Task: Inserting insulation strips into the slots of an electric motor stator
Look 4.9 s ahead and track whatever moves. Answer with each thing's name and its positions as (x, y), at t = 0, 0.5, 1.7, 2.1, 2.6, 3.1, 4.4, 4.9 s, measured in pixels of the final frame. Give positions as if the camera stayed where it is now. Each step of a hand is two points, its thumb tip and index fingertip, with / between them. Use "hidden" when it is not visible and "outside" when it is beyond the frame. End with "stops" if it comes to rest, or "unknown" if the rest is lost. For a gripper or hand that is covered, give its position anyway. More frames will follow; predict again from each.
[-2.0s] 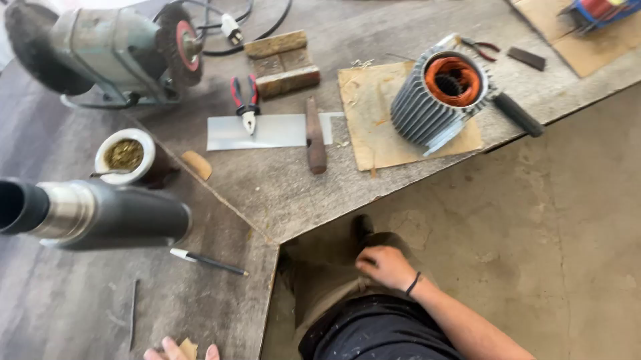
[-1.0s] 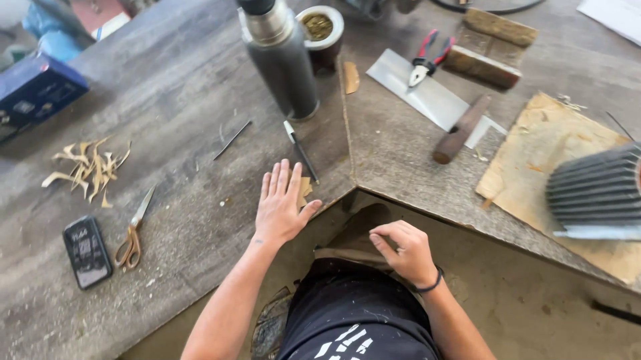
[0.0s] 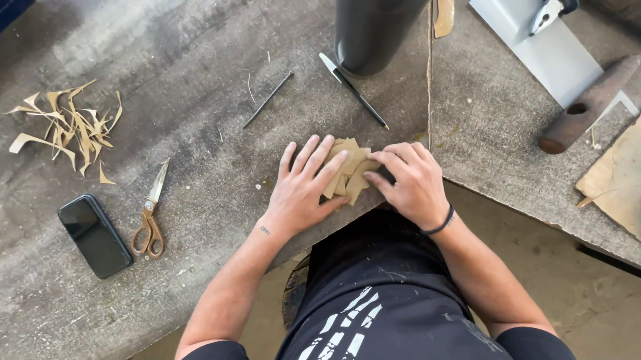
pile of tan insulation strips: (349, 170) (423, 156) (536, 119) stops
curved tan insulation strip: (369, 166) (474, 162) (622, 294) outside outside outside hidden hidden
tapered brown wooden tool: (588, 105) (588, 105) (618, 42) (582, 45) stops
left hand: (353, 202)/(348, 153) (420, 191)/(428, 145) (612, 56)/outside outside outside outside outside outside
right hand: (368, 170)/(371, 154) (497, 167)/(508, 166) outside outside outside outside outside outside

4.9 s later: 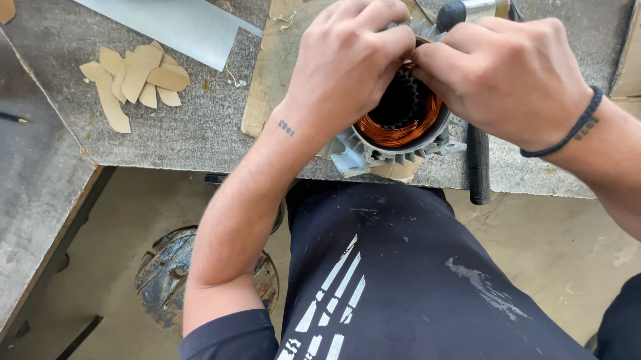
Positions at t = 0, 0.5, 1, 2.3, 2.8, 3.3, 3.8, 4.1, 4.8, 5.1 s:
curved tan insulation strip: hidden (429, 52) hidden (449, 56) (450, 57) (455, 51) (458, 55) (460, 62) hidden hidden
left hand: (400, 50)/(390, 52) (405, 39)/(403, 45) (423, 29)/(419, 45) (435, 54)/(430, 44) (433, 50)/(439, 39) (427, 41)/(440, 37) (432, 39)/(442, 41) (432, 45)/(444, 55) (419, 61)/(447, 70) (416, 60)/(456, 45)
right hand: (430, 49)/(443, 65) (439, 54)/(461, 63) (454, 64)/(444, 54) (454, 68)/(455, 69) (452, 69)/(464, 59) (454, 79)/(468, 52) (459, 77)/(466, 60) (457, 77)/(464, 55) (455, 84)/(463, 60) (461, 96)/(475, 64)

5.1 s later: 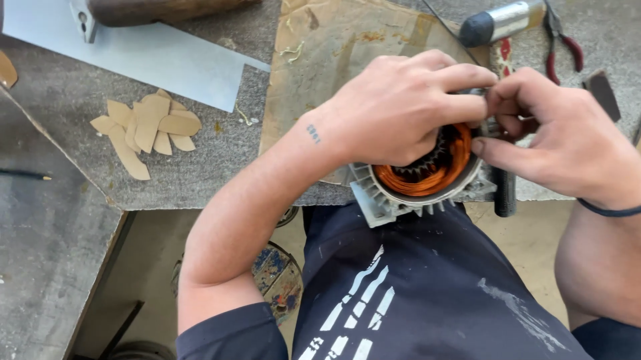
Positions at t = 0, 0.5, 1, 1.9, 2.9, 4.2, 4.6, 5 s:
finned motor stator with copper windings: (421, 160) (421, 160) (416, 158) (403, 138) (417, 139) stops
curved tan insulation strip: hidden hidden hidden hidden (154, 112) (423, 233) (439, 162) (436, 146)
left hand: (434, 120)/(478, 109) (452, 70)/(468, 58) (449, 88)/(503, 55) (337, 160)/(366, 89) (176, 132)/(129, 113) (369, 259)/(379, 250) (417, 172)/(426, 165) (410, 153)/(405, 176)
right hand: (482, 143)/(498, 112) (480, 162)/(506, 118) (468, 147)/(486, 119) (537, 92)/(486, 68) (461, 178)/(466, 175) (470, 236)/(486, 209) (475, 165)/(456, 160) (471, 142)/(454, 139)

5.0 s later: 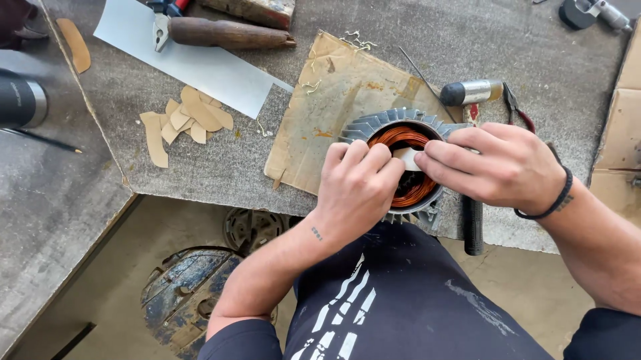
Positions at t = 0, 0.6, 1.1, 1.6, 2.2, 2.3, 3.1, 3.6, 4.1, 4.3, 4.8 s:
curved tan insulation strip: (408, 159) (404, 150) (412, 144) (417, 142) (429, 136) (429, 137) (435, 145) (440, 146) (445, 164) (442, 148) (435, 147)
left hand: (388, 162)/(383, 180) (394, 144)/(379, 169) (409, 142)/(400, 148) (417, 137)/(402, 142) (425, 137)/(420, 131) (426, 138)/(420, 133) (432, 141)/(424, 138) (436, 138)/(428, 136) (449, 142)/(441, 133) (440, 139)/(432, 125) (426, 124)/(426, 131)
right hand: (433, 158)/(421, 155) (420, 142)/(422, 146) (437, 140)/(437, 152) (427, 146)/(443, 154) (427, 142)/(447, 157) (430, 143)/(450, 159) (439, 150)/(442, 150) (444, 153)/(448, 156) (452, 159)/(456, 159) (448, 158)/(450, 162) (442, 150)/(463, 171)

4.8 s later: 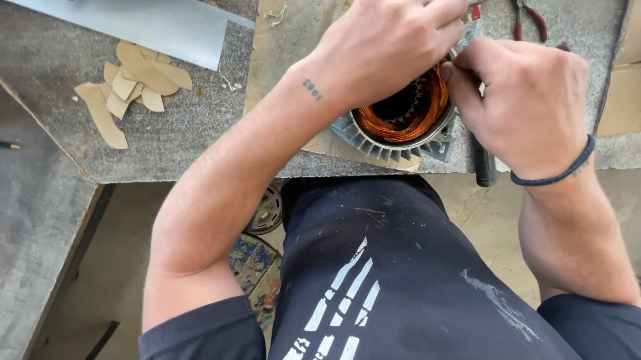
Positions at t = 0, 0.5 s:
right hand: (454, 66)/(483, 87) (451, 65)/(460, 72)

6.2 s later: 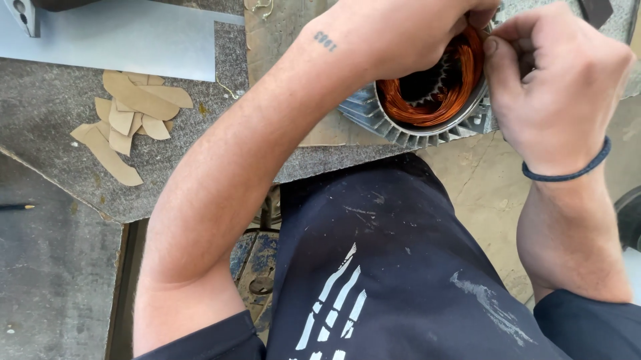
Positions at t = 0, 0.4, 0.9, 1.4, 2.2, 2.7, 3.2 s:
finned motor stator with copper windings: (421, 85) (421, 85) (435, 73) (433, 69) (418, 68) stops
curved tan insulation strip: (485, 36) (487, 43) outside (566, 0) (475, 15) (459, 29) (459, 38)
left hand: (447, 23)/(459, 31) (451, 27)/(467, 24) outside (500, 11)/(520, 1) (463, 27)/(459, 20) (440, 44)/(435, 62) (430, 50)/(431, 80)
right hand: (503, 39)/(504, 36) (508, 35)/(508, 41) outside outside (504, 7)/(482, 15) (496, 39)/(459, 44) (484, 59)/(471, 54)

